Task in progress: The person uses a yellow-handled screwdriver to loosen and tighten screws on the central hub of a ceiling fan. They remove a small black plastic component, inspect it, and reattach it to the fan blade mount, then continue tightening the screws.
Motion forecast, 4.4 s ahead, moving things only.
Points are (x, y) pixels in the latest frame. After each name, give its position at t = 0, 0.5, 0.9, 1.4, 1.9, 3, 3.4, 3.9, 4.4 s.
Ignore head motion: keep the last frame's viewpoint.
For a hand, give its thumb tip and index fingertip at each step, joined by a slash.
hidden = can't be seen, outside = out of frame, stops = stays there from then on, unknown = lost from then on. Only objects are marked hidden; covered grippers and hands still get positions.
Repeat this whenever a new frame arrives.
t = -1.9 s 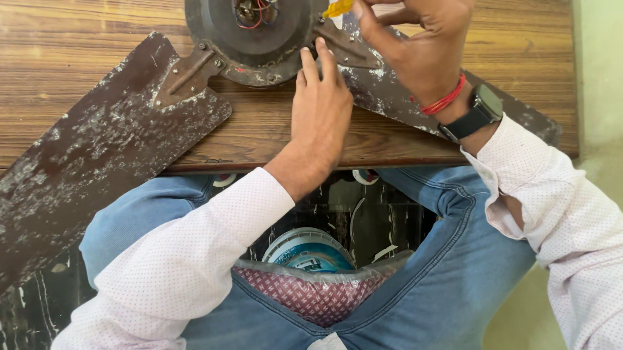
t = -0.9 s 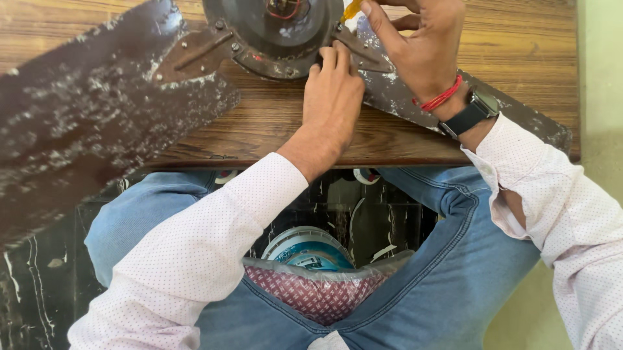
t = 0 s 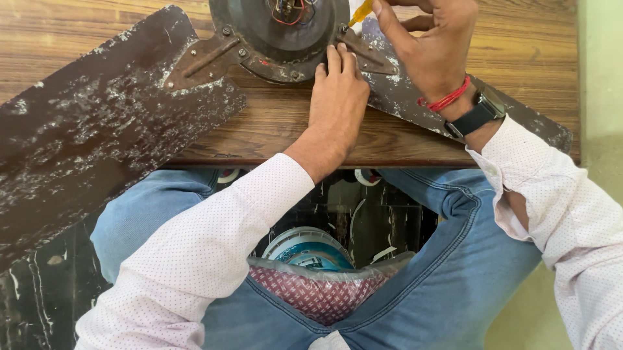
right hand: (383, 5)/outside (379, 9)/outside (380, 6)/outside (384, 6)/outside (386, 2)/outside (385, 4)/(386, 9) (388, 4)/(387, 4) (389, 7)/(387, 10) (389, 8)/(387, 12)

